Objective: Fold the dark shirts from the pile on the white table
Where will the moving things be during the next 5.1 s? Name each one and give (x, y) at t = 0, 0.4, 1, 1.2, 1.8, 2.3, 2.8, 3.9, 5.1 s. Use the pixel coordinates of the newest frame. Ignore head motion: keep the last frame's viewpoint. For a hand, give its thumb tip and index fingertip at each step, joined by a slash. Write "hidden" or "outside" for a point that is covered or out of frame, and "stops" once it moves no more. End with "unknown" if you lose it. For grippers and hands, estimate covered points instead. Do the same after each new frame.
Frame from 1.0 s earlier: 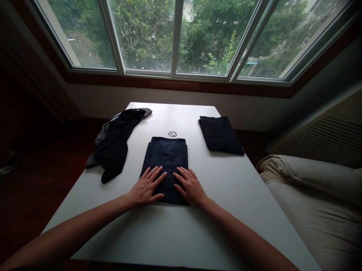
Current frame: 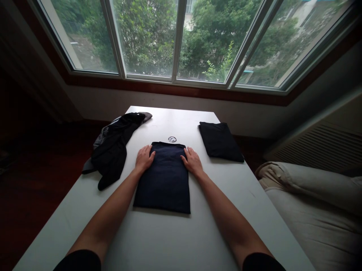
folded navy shirt: (165, 175) (165, 175) (165, 175) (165, 175) (165, 175) (165, 174) (166, 170) (244, 97) (228, 139)
left hand: (154, 152)/(152, 146) (151, 153)/(151, 148) (150, 154)/(149, 150) (149, 159)/(148, 152) (146, 196)/(145, 182) (146, 202)/(151, 187) (143, 186)/(146, 181) unknown
right hand: (183, 156)/(185, 149) (188, 155)/(187, 151) (187, 156)/(186, 153) (185, 165)/(185, 159) (184, 214)/(182, 198) (185, 211)/(183, 199) (191, 204)/(184, 203) (302, 81)/(295, 84) (220, 153)/(215, 147)

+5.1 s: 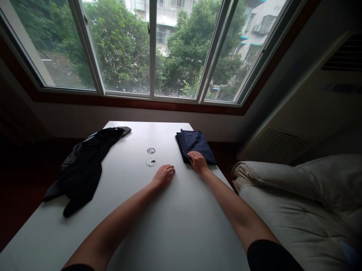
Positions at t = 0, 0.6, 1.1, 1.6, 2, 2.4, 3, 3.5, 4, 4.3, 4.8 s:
black shirt with striped cuffs: (83, 172) (83, 172) (85, 168) (112, 160) (161, 212) (163, 214) (162, 215) (159, 214) (156, 215) (160, 212) (164, 209)
left hand: (172, 175)/(176, 174) (162, 173)/(165, 172) (87, 165)/(79, 163) (138, 171)/(139, 172) (150, 183)/(153, 182) (138, 178)/(137, 177) (139, 177)/(139, 179) (136, 169)/(135, 174) (132, 164)/(131, 168) (135, 169)/(134, 168) (134, 178)/(130, 165)
right hand: (191, 158)/(187, 154) (178, 164)/(179, 157) (171, 166)/(171, 163) (163, 165)/(162, 165) (165, 164)/(165, 163) (160, 168)/(160, 161) (160, 169)/(161, 171) (157, 170)/(157, 165) (141, 187)/(141, 181) (160, 164)/(155, 165) (178, 157)/(177, 160)

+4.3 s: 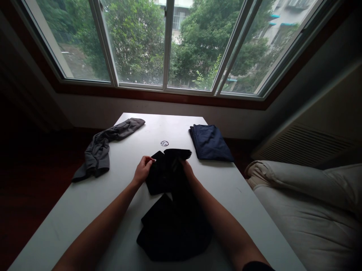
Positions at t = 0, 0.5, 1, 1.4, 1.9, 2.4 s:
left hand: (153, 160)/(153, 160) (152, 169)/(147, 156) stops
right hand: (178, 157)/(172, 158) (196, 152)/(194, 154) (194, 153)/(193, 154) stops

